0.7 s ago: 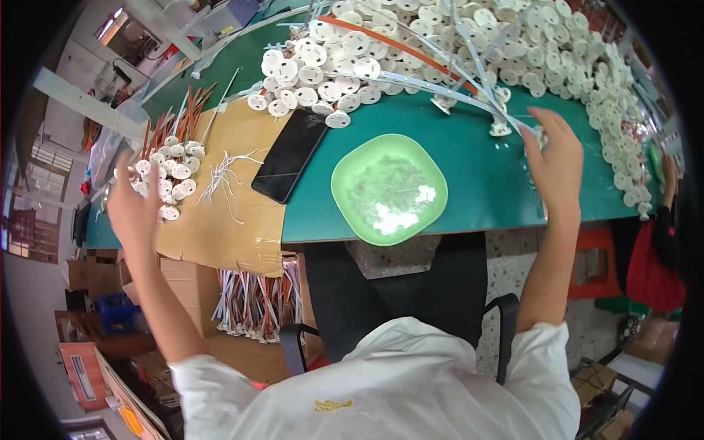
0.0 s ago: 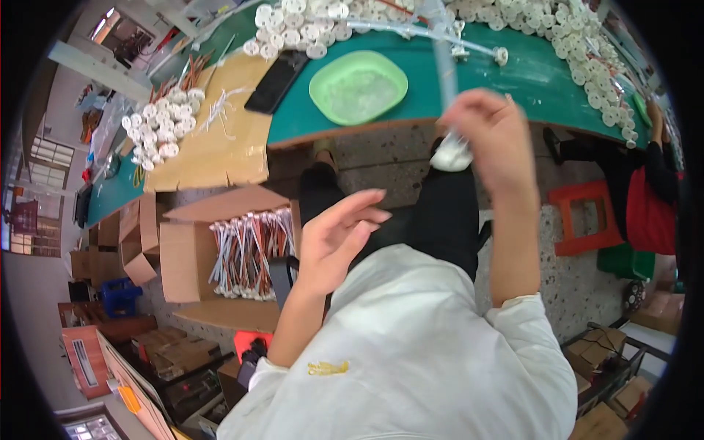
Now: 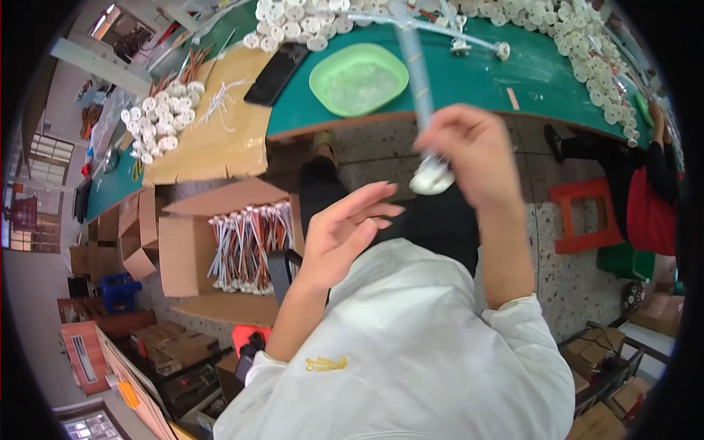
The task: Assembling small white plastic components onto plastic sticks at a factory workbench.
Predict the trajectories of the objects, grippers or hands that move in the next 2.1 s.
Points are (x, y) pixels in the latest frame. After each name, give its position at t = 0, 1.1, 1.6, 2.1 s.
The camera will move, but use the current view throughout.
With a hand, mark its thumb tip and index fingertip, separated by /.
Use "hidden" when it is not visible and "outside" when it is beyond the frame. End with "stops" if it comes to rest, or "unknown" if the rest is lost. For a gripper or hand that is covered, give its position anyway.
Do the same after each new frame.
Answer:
LED strip stick with white round end cap: (417, 82) (284, 144) (243, 153) (232, 169)
left hand: (376, 225)/(385, 187) (323, 256)/(337, 217) (307, 219)/(310, 180) (296, 206)/(288, 168)
right hand: (427, 137)/(426, 129) (360, 229)/(349, 226) (367, 84)/(363, 77) (367, 108)/(364, 107)

